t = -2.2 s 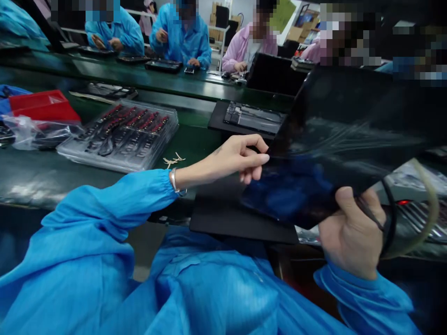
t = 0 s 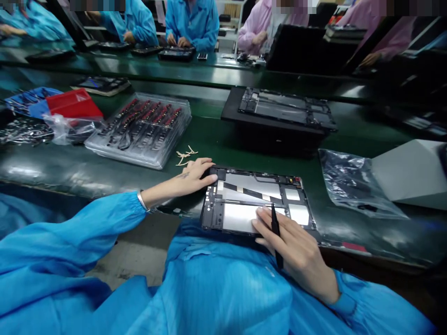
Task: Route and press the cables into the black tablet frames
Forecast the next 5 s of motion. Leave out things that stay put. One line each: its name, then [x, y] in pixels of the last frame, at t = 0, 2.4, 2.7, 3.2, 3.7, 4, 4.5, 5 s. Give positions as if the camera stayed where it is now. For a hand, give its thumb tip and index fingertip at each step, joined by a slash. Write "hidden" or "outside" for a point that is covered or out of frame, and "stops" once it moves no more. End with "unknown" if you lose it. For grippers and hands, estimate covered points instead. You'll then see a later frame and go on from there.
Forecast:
black tablet frame: [257, 202] [228, 97] stops
black tablet frame: [286, 108] [249, 164] [238, 200] [260, 199] [259, 213] [259, 213] [259, 213] [260, 201]
black tweezers: [276, 233] outside [434, 230] [409, 220] outside hidden outside [383, 169]
black foam pad: [232, 104] [224, 215] [225, 231] [252, 231] stops
left hand: [216, 177]/[216, 166] [229, 145]/[236, 137] [225, 176]/[228, 152] [263, 176]/[279, 141] [355, 192]/[405, 199] outside outside [247, 164]/[246, 166]
right hand: [261, 238]/[254, 222] outside [396, 217]/[396, 212] [378, 209]/[373, 205] [444, 249]/[435, 241] outside outside [358, 166]/[336, 167]

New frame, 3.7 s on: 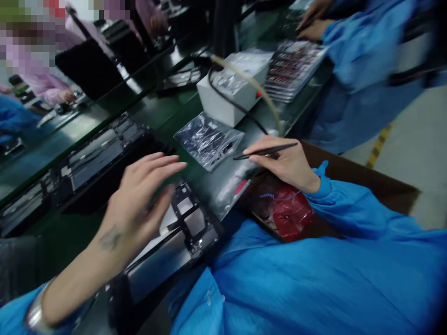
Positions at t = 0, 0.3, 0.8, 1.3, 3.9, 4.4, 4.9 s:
black tablet frame: [168, 244] [168, 244] [168, 244] [165, 241] [168, 254] stops
black tweezers: [267, 151] outside [422, 110] [140, 179] hidden hidden [83, 244]
left hand: [169, 192]/[190, 167] [326, 137]/[339, 129] [350, 124]/[347, 109] [128, 224]/[137, 219] outside outside outside
right hand: [248, 158]/[244, 155] [407, 139]/[410, 132] [442, 120]/[439, 117] [126, 195]/[142, 188] unknown

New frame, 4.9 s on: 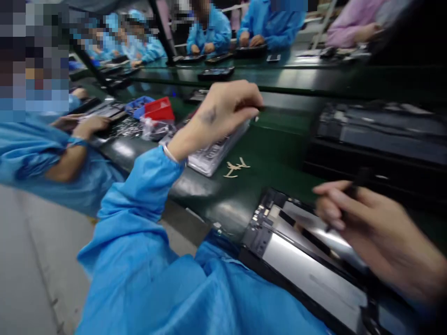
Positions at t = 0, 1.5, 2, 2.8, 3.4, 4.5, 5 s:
black tweezers: [349, 194] [355, 201] [351, 204] [354, 201] [425, 185] outside [446, 214]
thin black flex cable: [257, 115] [324, 200] [327, 201] [320, 198] [355, 177] [347, 203] [343, 206]
left hand: [254, 116]/[259, 115] [256, 162]/[251, 166] [324, 194]/[307, 195] [240, 162]/[246, 163] [350, 191]/[328, 196] [344, 175]/[327, 181] [219, 230]/[222, 230]
right hand: [326, 188]/[314, 197] [324, 197]/[316, 198] [326, 199]/[322, 210] [320, 200]/[315, 200] [365, 178]/[358, 180] [371, 198]/[369, 201] unknown

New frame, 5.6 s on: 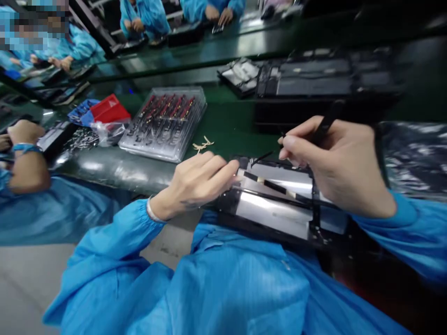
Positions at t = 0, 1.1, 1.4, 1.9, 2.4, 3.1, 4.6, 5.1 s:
black tweezers: [323, 128] [319, 150] [329, 174] [333, 177] [331, 178] [333, 176] [291, 237] [281, 212]
thin black flex cable: [269, 154] [282, 144] [292, 173] [295, 174] [296, 177] [298, 175] hidden [292, 169]
left hand: [236, 180]/[235, 169] [263, 148]/[272, 152] [259, 156]/[265, 159] [272, 175]/[281, 170] [271, 178]/[278, 174] [270, 172]/[285, 171] [290, 157]/[288, 161] [288, 152]/[284, 158]
right hand: [283, 140]/[287, 147] [289, 150]/[292, 158] [310, 174]/[311, 181] [315, 177]/[314, 182] [315, 177]/[313, 183] [315, 176]/[317, 184] [322, 233]/[253, 217] [279, 211]/[257, 191]

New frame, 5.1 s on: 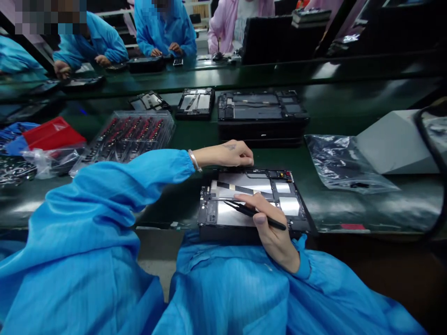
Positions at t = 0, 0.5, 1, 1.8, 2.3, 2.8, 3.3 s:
black tablet frame: [253, 200] [251, 200] [259, 189] [306, 152] [289, 164] [248, 176] [254, 202]
black tweezers: [255, 214] [256, 213] [283, 216] [365, 179] [343, 177] [301, 183] [272, 214]
thin black flex cable: [257, 176] [257, 172] [265, 157] hidden hidden hidden hidden
left hand: [252, 162]/[250, 167] [254, 166]/[246, 168] [258, 158]/[262, 152] [259, 135]/[246, 153] [250, 142]/[241, 157] [245, 148]/[246, 140] [202, 179]/[201, 170]
right hand: [253, 213]/[233, 199] [249, 211]/[235, 199] [276, 227]/[256, 218] [328, 164]/[328, 150] [314, 163]/[312, 150] [282, 200]/[268, 190] [265, 229]/[250, 218]

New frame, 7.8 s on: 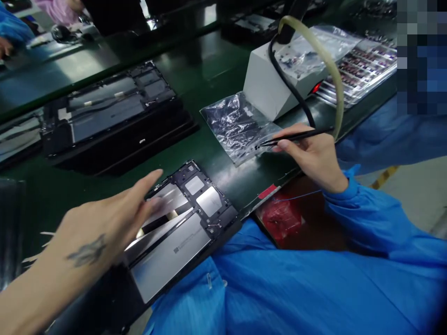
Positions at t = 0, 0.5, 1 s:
black tablet frame: [175, 233] [176, 232] [181, 242]
black tweezers: [295, 138] [281, 144] [281, 137]
left hand: [162, 205]/[165, 172] [182, 196]/[192, 177] [211, 179]/[228, 166]
right hand: [275, 142]/[272, 138] [263, 149]/[259, 144] [263, 142]/[259, 138]

